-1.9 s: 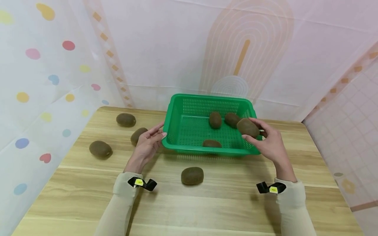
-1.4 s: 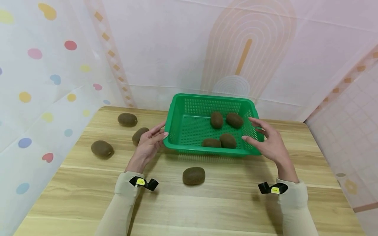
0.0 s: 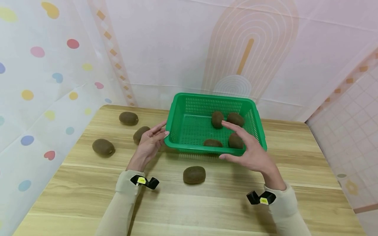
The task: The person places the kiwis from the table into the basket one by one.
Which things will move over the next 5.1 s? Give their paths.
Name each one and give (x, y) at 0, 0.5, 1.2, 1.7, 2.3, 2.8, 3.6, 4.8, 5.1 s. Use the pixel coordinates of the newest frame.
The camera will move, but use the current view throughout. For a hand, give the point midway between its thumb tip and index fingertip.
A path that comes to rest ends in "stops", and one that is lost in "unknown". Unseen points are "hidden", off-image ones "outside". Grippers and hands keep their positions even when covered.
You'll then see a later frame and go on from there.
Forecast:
brown kiwi: (194, 175) (194, 175) (194, 175) (194, 175) (194, 175) (194, 175) (194, 175) (198, 160) (205, 152)
right hand: (213, 140) (200, 148) (189, 160) (185, 166) (184, 169) (183, 171) (183, 174) (188, 160) (195, 151)

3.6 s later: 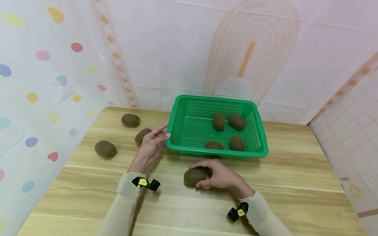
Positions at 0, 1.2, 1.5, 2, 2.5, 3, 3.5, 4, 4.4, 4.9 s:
brown kiwi: (195, 177) (199, 162) (206, 154) (218, 142) (231, 135) (224, 137) stops
right hand: (184, 176) (189, 161) (196, 153) (209, 142) (220, 135) (222, 134) (225, 131) (238, 124) (248, 120) (255, 120)

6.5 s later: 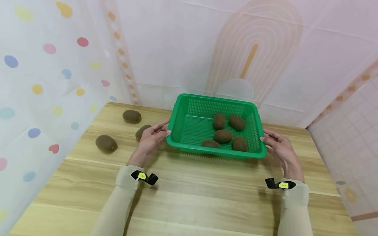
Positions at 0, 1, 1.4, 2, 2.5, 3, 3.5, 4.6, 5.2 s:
brown kiwi: (143, 133) (143, 133) (143, 133) (146, 132) (147, 132) (149, 128) (154, 123) (168, 114) (179, 114)
left hand: (162, 126) (153, 121) (146, 125) (140, 129) (141, 129) (143, 125) (147, 121) (160, 112) (171, 112)

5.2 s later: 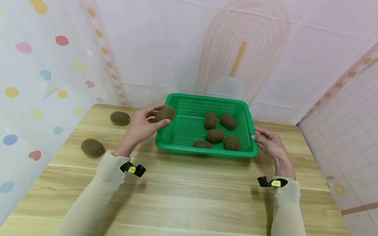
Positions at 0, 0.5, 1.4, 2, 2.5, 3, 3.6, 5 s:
brown kiwi: (165, 115) (196, 133) stops
brown kiwi: (93, 148) (93, 148) (93, 148) (93, 148) (93, 148) (94, 147) (95, 147) (122, 133)
left hand: (159, 113) (161, 112) (136, 110) (113, 116) (100, 128) (91, 139) (93, 141) (118, 129)

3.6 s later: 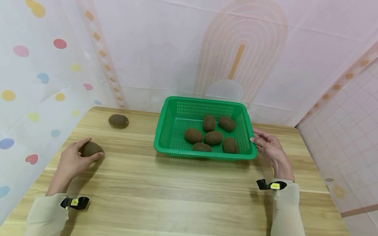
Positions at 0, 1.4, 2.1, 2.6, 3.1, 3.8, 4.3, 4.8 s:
brown kiwi: (92, 151) (120, 136) (131, 128) (144, 122) (155, 118) (167, 124) (181, 144) (181, 144)
left hand: (90, 145) (115, 132) (127, 124) (139, 118) (150, 115) (163, 121) (162, 119) (150, 115)

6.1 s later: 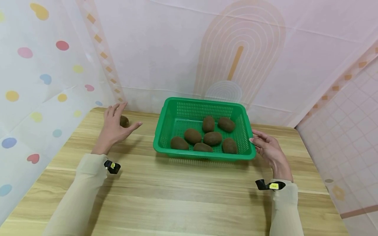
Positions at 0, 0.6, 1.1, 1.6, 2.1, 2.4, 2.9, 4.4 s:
brown kiwi: (122, 121) (122, 121) (120, 121) (121, 120) (123, 121) (125, 119) (130, 117) (154, 110)
left hand: (126, 113) (117, 114) (114, 118) (116, 118) (118, 118) (121, 116) (125, 115) (148, 110)

